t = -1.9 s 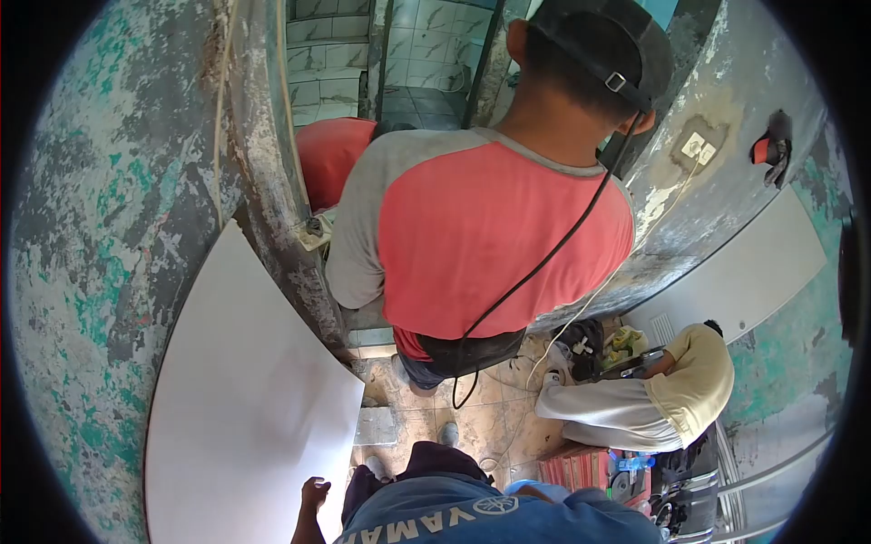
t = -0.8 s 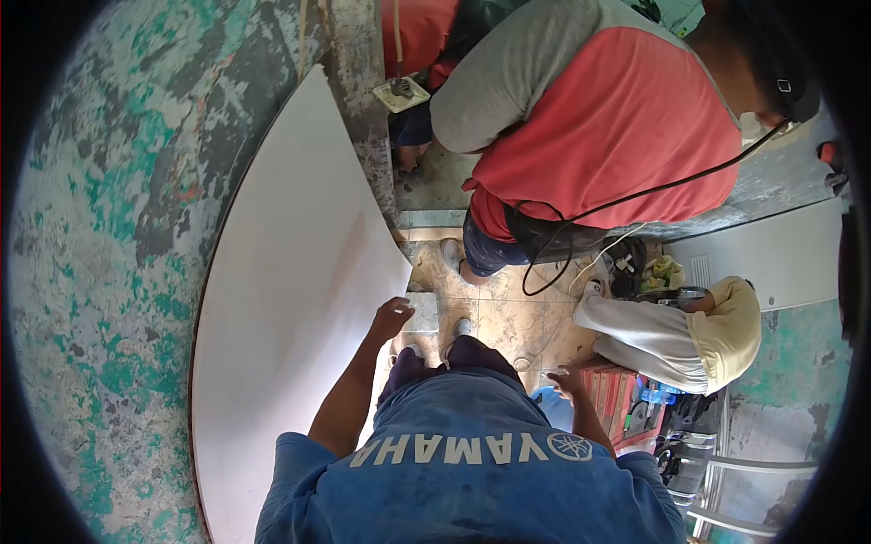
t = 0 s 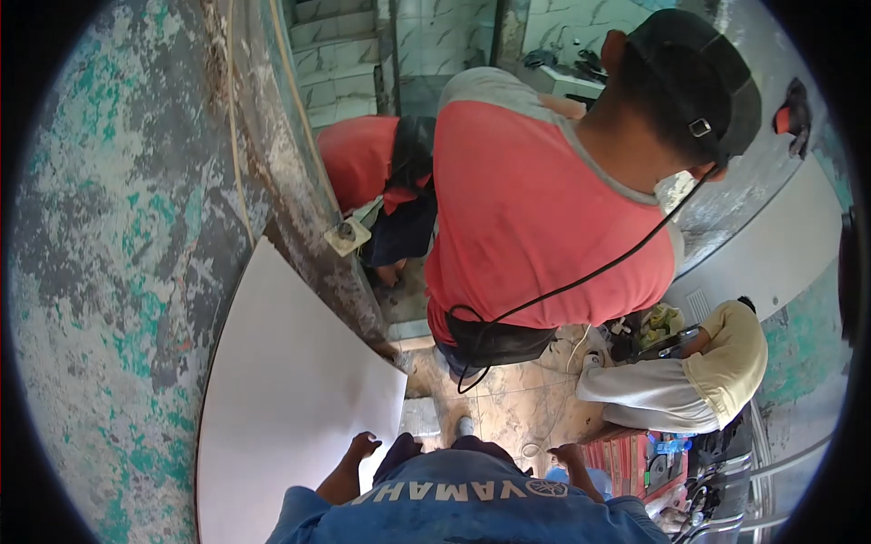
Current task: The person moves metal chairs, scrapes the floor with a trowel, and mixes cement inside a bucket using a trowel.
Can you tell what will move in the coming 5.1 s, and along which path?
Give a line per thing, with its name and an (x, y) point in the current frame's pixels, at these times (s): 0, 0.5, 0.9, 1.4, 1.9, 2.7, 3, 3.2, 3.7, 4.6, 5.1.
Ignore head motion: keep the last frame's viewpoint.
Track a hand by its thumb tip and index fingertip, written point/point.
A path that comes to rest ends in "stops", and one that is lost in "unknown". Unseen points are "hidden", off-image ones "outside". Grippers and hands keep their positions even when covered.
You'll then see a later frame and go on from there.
left hand: (383, 443)/(375, 438) (385, 429)/(380, 424) (394, 449)/(389, 449) (399, 396)/(395, 389) (387, 204)/(392, 198) (401, 224)/(406, 213) (424, 216)/(431, 212) (431, 186)/(435, 183) (436, 127)/(437, 124) (442, 121)/(438, 120) (430, 124)/(424, 126)
right hand: (546, 451)/(550, 455) (511, 500)/(513, 504) (517, 525)/(516, 527) outside (512, 535)/(513, 534) (507, 527)/(504, 529) (506, 509)/(506, 513) (510, 493)/(511, 496) (513, 432)/(519, 434) (535, 159)/(542, 168) (555, 112)/(559, 117)

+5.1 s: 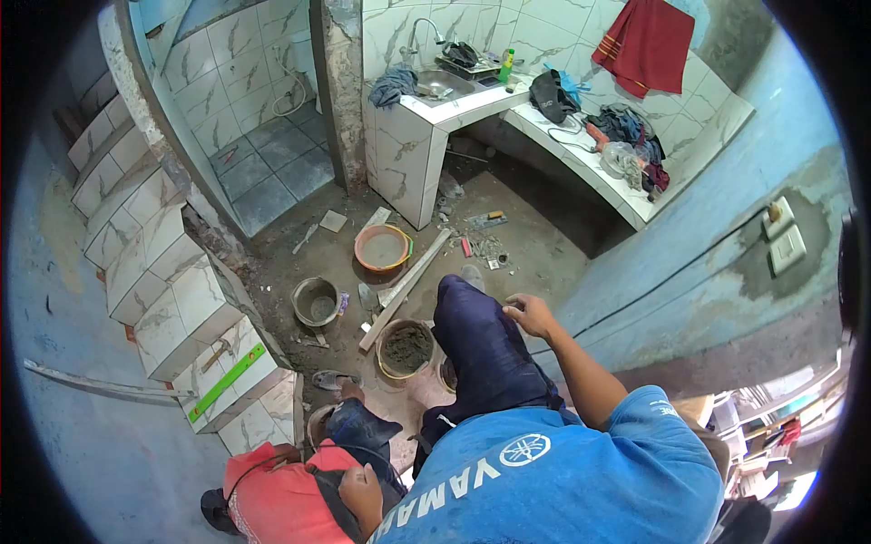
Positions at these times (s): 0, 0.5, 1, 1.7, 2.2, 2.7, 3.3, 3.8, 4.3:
small plastic pouch of orange drink: hidden hidden (449, 100) (449, 100) (450, 99) (461, 81) (465, 94) (466, 179) (496, 199)
left hand: (367, 468)/(363, 476) (398, 309)/(386, 312) (460, 126)/(455, 119) (457, 113)/(445, 99) (457, 111)/(443, 100) (459, 112)/(447, 98) (484, 153)/(469, 150) (543, 260)/(539, 273) (524, 214)/(515, 216)
right hand: (507, 310)/(510, 305) (525, 291)/(529, 296) (561, 188)/(562, 192) (514, 101)/(516, 103) (454, 94)/(455, 92) (461, 73)/(460, 74) (466, 78)/(467, 79) (467, 167)/(466, 168) (502, 189)/(499, 193)

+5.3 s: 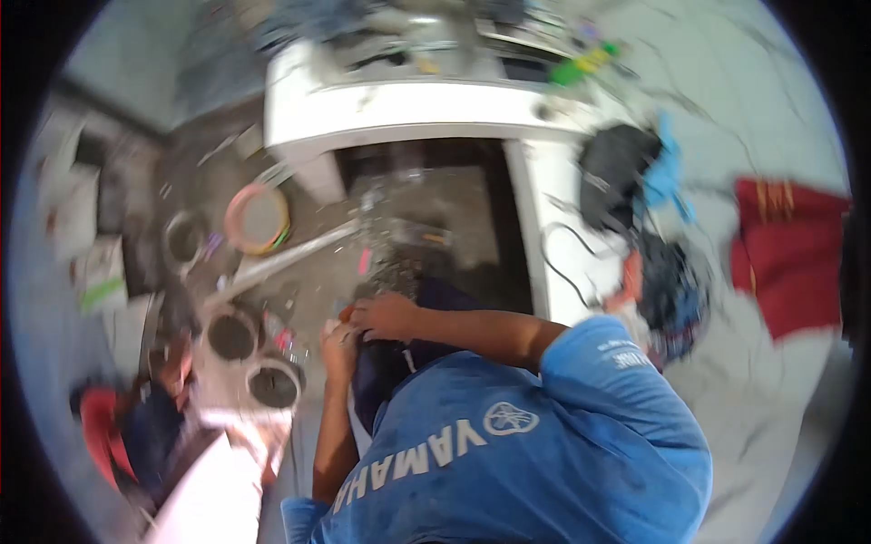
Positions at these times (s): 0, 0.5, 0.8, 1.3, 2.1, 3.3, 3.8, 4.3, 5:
small plastic pouch of orange drink: (343, 317) (370, 296) (439, 302) (568, 364) (586, 396) (472, 414) (242, 337) (199, 363) (234, 325)
clear plastic bag with orange packet: (622, 345) (622, 345) (622, 345) (622, 345) (618, 343) (286, 411) (314, 430) (305, 440) (359, 394)
left hand: (357, 332)/(355, 331) (371, 312)/(370, 310) (447, 321)/(451, 304) (629, 345)/(641, 331) (657, 352)/(662, 356) (322, 452)/(319, 448) (332, 456)/(333, 456) (309, 462)/(312, 462) (338, 409)/(345, 411)
right hand: (366, 336)/(361, 323) (378, 319)/(384, 310) (445, 323)/(447, 316) (561, 382)/(564, 377) (586, 415)/(591, 413) (589, 348)/(538, 322) (215, 306)/(218, 331) (173, 347)/(181, 355) (229, 319)/(233, 324)

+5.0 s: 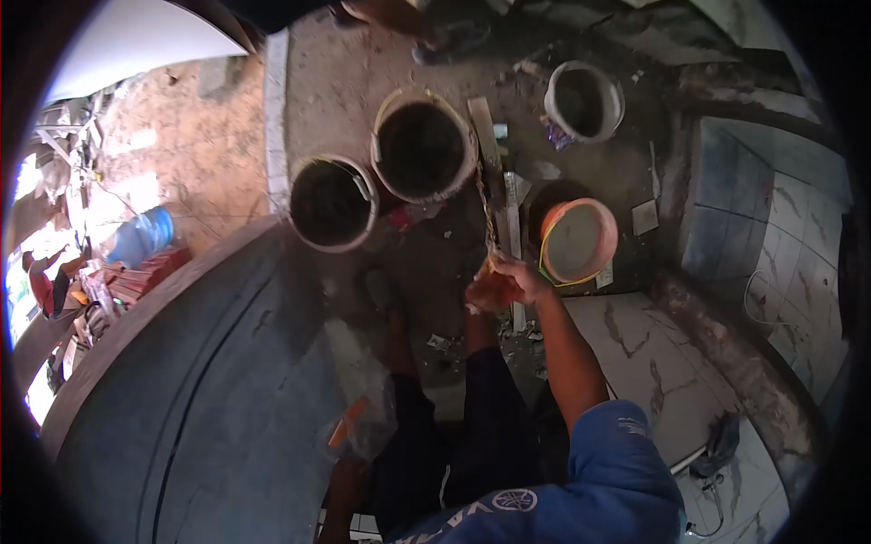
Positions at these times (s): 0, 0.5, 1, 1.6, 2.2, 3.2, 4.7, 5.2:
small plastic pouch of orange drink: (491, 291) (467, 246) (467, 235) (465, 237) (467, 242) (465, 278) hidden hidden
clear plastic bag with orange packet: (357, 411) (364, 383) (364, 382) (363, 384) (363, 377) (439, 284) (391, 326) (401, 327)
left hand: (372, 470)/(366, 469) (376, 429)/(369, 429) (372, 431)/(366, 431) (370, 435)/(364, 435) (370, 427)/(364, 428) (442, 327)/(438, 310) (384, 363)/(392, 360) (390, 353)/(396, 341)
right hand: (498, 264)/(486, 267) (469, 232)/(461, 237) (468, 218)/(462, 223) (463, 219)/(463, 222) (464, 226)/(463, 227) (470, 292)/(475, 278) (417, 373)/(420, 364) (477, 459)/(482, 451)

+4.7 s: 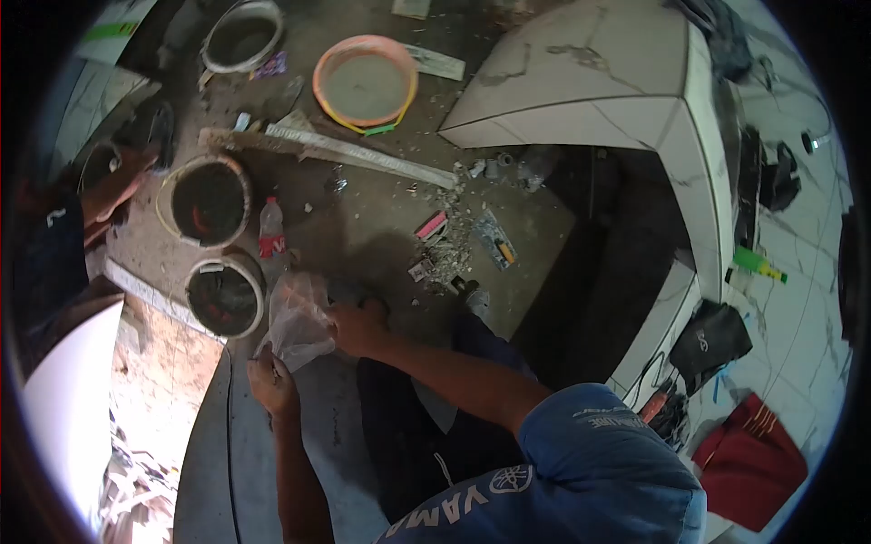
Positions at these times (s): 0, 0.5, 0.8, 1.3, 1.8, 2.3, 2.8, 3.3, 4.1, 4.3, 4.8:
clear plastic bag with orange packet: (299, 317) (306, 294) (313, 288) (309, 283) (342, 281) (343, 279) (350, 259) (378, 243) stops
gray PVC pipe fittings: (493, 167) (493, 167) (493, 167) (493, 167) (496, 164) (494, 196) (641, 306) (711, 313) (702, 406) (693, 416) (663, 385)
left hand: (274, 354)/(270, 345) (322, 335)/(310, 322) (349, 314)/(346, 313) (363, 280)/(359, 282) (413, 256)/(412, 255) (393, 258)/(387, 248) (466, 381)/(455, 356) (449, 429)/(436, 407) (725, 402)/(731, 397) stops
right hand: (330, 327)/(327, 317) (527, 324)/(525, 310) (565, 337)/(566, 330) (522, 277)/(528, 264) (493, 176)/(517, 159) (494, 202)/(516, 189) (669, 340)/(690, 314) (736, 357)/(750, 338) (723, 426)/(720, 422) (716, 435)/(712, 431) (685, 396)/(685, 401)

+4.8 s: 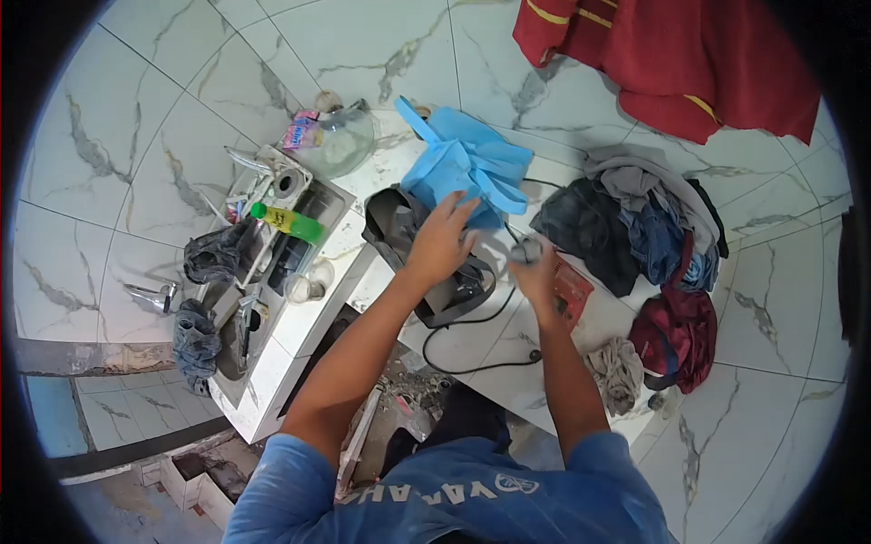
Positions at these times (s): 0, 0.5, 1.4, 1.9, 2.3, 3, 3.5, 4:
clear plastic bag with orange packet: (412, 412) (412, 412) (412, 412) (412, 412) (412, 412) (417, 437) stops
left hand: (473, 236)/(475, 204) (361, 451)/(348, 437) (415, 530)/(418, 528) (451, 524)/(455, 517) (388, 450)/(383, 448) (390, 426)/(380, 421) stops
right hand: (511, 264)/(538, 237) (505, 201)/(516, 192) (438, 502)/(439, 497) (407, 433)/(408, 427) (375, 360)/(372, 351) (362, 347)/(358, 348) (374, 377)/(370, 375) (440, 357)/(440, 347)

